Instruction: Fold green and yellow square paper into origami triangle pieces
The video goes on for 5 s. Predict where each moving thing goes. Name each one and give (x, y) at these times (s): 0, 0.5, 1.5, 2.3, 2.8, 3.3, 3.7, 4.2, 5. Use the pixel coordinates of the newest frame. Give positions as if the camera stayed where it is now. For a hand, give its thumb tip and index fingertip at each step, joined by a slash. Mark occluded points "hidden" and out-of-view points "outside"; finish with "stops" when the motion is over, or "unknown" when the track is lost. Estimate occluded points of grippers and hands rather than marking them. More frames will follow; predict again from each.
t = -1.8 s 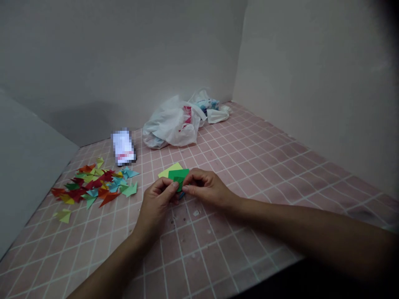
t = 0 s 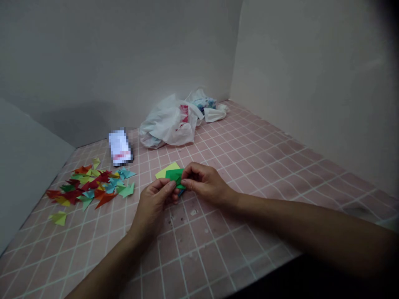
left hand: (179, 182)/(173, 185) (181, 185)/(177, 191) (180, 184)/(173, 189) (181, 185)/(174, 192) (179, 182)/(176, 190) (180, 184)/(177, 192) (176, 184)/(171, 192) stops

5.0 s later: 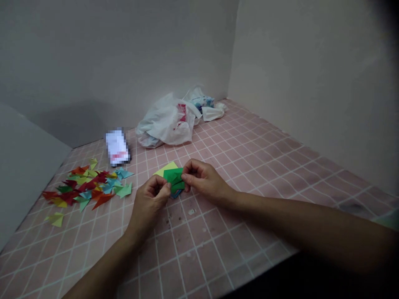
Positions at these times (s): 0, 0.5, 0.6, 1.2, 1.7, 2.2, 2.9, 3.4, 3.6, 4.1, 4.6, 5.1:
left hand: (171, 184)/(167, 192) (174, 185)/(170, 193) (175, 184)/(173, 189) (177, 184)/(174, 192) (176, 184)/(175, 192) (175, 184)/(174, 191) (174, 181)/(172, 192) (175, 183)/(174, 190) (176, 183)/(173, 192) (177, 185)/(178, 192) stops
right hand: (180, 177)/(185, 177) (180, 183)/(183, 181) (180, 184)/(183, 183) (180, 187)/(184, 187) (178, 189)/(184, 187) (176, 188)/(183, 190) (176, 188)/(179, 183) (178, 185)/(182, 185) (180, 181)/(183, 182) (180, 184)/(180, 182) (178, 183)/(183, 184) (178, 184)/(184, 187)

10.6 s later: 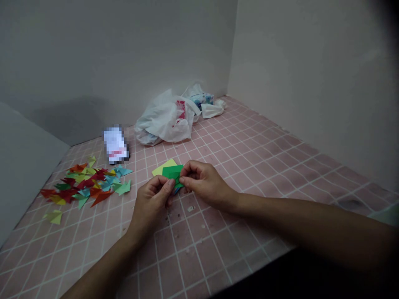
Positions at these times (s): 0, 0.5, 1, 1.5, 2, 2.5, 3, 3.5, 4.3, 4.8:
left hand: (176, 180)/(172, 191) (174, 181)/(169, 191) (175, 180)/(171, 188) (175, 180)/(172, 184) (175, 181)/(173, 181) (172, 177)/(172, 183) (173, 178)/(172, 184) stops
right hand: (178, 180)/(182, 180) (177, 174)/(182, 180) (175, 179)/(180, 184) (175, 181)/(182, 180) (175, 182)/(180, 183) (175, 184)/(181, 185) (175, 183)/(179, 184) (176, 185)/(184, 189) stops

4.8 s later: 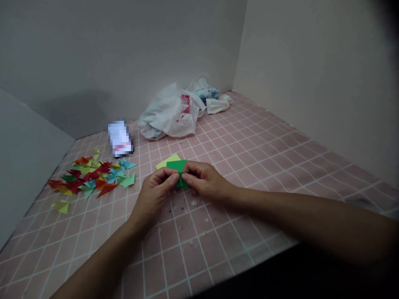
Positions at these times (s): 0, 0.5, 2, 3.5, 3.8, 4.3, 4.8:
right hand: (181, 176)/(189, 184) (180, 177)/(189, 183) (179, 176)/(189, 186) (179, 176)/(182, 176) (181, 180)/(182, 172) (181, 177)/(184, 173) (182, 175)/(185, 172)

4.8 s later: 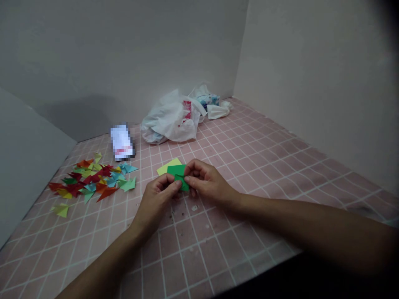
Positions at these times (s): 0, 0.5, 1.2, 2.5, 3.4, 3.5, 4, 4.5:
left hand: (182, 181)/(181, 187) (180, 181)/(179, 186) (180, 180)/(182, 187) (174, 175)/(177, 185) stops
right hand: (183, 180)/(187, 177) (184, 182)/(184, 182) (184, 179)/(183, 185) (185, 172)/(185, 175) (180, 181)/(186, 186) (181, 182)/(186, 186) (179, 186)/(187, 188) (179, 186)/(188, 187)

